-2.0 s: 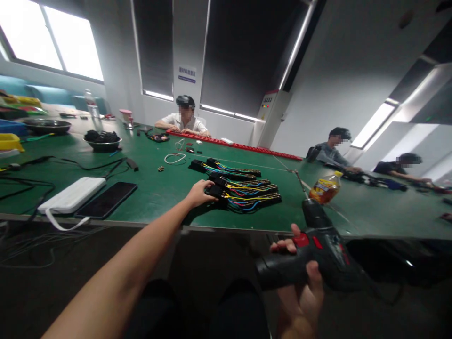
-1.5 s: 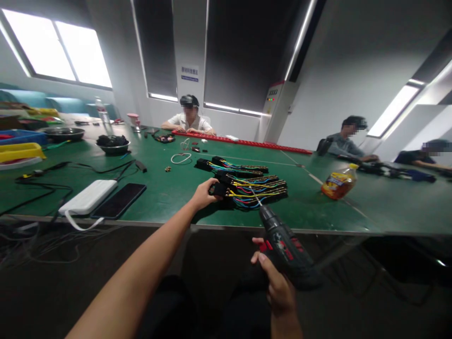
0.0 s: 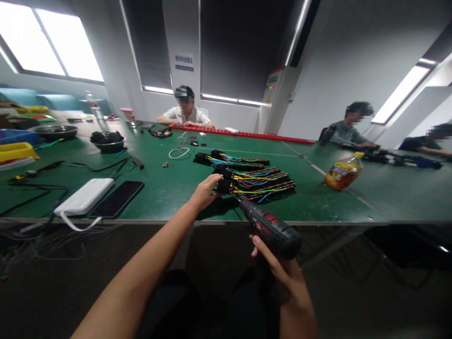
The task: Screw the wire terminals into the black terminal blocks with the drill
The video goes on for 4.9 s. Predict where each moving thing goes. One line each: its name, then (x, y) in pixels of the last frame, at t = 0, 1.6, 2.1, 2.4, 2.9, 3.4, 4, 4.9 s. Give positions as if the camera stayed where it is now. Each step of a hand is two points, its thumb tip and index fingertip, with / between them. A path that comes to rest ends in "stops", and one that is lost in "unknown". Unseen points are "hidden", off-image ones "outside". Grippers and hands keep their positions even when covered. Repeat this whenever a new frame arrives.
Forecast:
black and red cordless drill: (272, 234) (271, 225) (271, 225) (271, 225) (275, 230) (277, 236) (272, 239) (282, 243)
right hand: (256, 244)/(258, 234) (257, 230)/(258, 226) (256, 233)/(256, 225) (256, 233)/(256, 225) (258, 235)/(257, 228) (259, 243)/(259, 234) (257, 247)/(256, 240) (266, 247)/(264, 241)

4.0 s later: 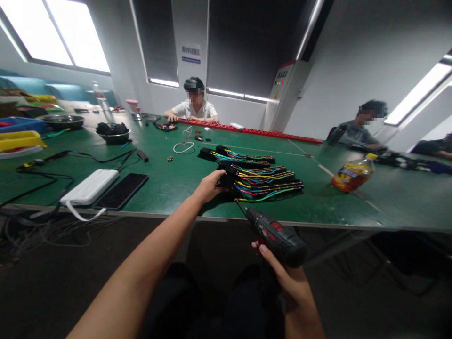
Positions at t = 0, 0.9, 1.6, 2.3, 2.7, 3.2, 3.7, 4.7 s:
black and red cordless drill: (277, 239) (287, 244) (274, 227) (276, 223) (276, 223) (276, 220) (276, 218) (277, 214)
right hand: (261, 247)/(260, 239) (271, 247)/(269, 241) (256, 229)/(255, 224) (258, 228)/(257, 229) (259, 228)/(258, 226) (258, 224)/(256, 221) unknown

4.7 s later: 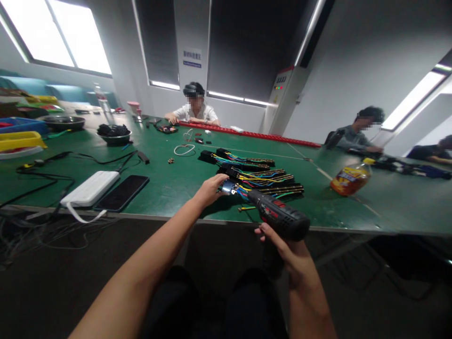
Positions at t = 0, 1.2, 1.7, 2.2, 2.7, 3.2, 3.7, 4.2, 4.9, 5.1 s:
black and red cordless drill: (278, 218) (280, 220) (282, 220) (281, 221) (284, 225) (278, 221) (278, 219) (278, 220) (286, 197) (283, 194)
right hand: (264, 227)/(264, 220) (265, 226)/(264, 221) (265, 224)/(264, 222) (265, 229)/(264, 225) (268, 230)/(267, 224) (263, 228)/(264, 222) (263, 225)/(265, 220) (262, 227)/(263, 221) (271, 212)/(271, 210) (270, 212)/(271, 208)

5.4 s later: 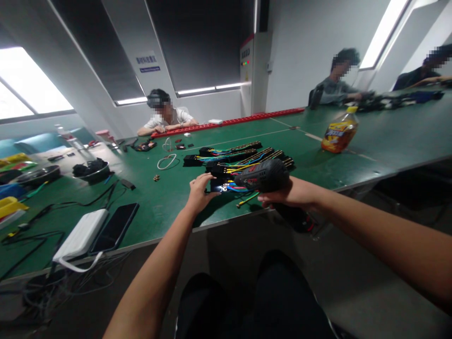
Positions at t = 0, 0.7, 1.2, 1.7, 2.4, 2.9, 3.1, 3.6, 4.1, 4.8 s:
black and red cordless drill: (268, 179) (269, 187) (270, 188) (269, 190) (267, 183) (269, 190) (271, 191) (277, 197) (303, 230) (284, 230)
right hand: (258, 201)/(262, 198) (262, 205)/(256, 191) (262, 206)/(255, 190) (262, 207)/(253, 192) (262, 205)/(245, 186) (262, 211)/(249, 189) (263, 211)/(252, 192) (267, 213)/(264, 201) (284, 237)/(278, 234) (266, 235)/(263, 230)

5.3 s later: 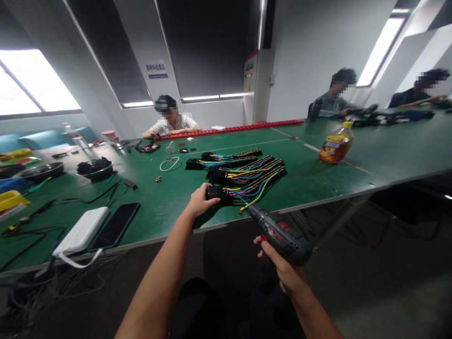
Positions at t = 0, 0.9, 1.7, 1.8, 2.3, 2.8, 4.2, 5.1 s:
black and red cordless drill: (280, 238) (274, 233) (278, 233) (281, 235) (281, 224) (279, 220) (273, 213) (260, 177)
right hand: (262, 241)/(260, 237) (257, 234)/(254, 232) (260, 236)/(256, 233) (262, 238)/(257, 236) (261, 227)/(260, 226) (261, 224)/(261, 224) (257, 220)/(255, 219) (254, 198)/(251, 182)

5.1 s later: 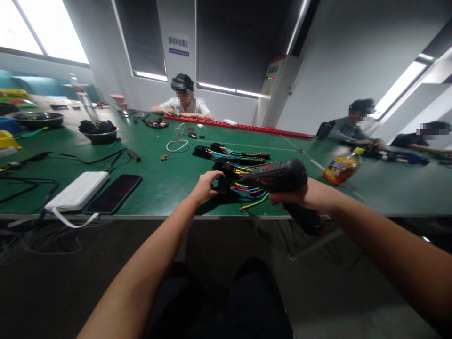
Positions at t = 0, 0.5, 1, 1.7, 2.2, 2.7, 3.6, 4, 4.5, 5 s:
black and red cordless drill: (280, 179) (278, 171) (281, 177) (291, 203) (286, 208) (283, 209) (278, 210) (284, 216) (312, 263) (312, 286)
left hand: (224, 192)/(224, 176) (225, 192)/(224, 176) (224, 191)/(222, 176) (225, 190)/(220, 179) (225, 190)/(220, 180) (225, 191)/(218, 181) (223, 194)/(218, 183) (224, 194)/(218, 184) (226, 194)/(219, 185) (228, 196)/(222, 184)
right hand: (270, 198)/(268, 182) (265, 192)/(267, 186) (266, 194)/(268, 190) (275, 211)/(273, 209) (271, 215)/(269, 212) unknown

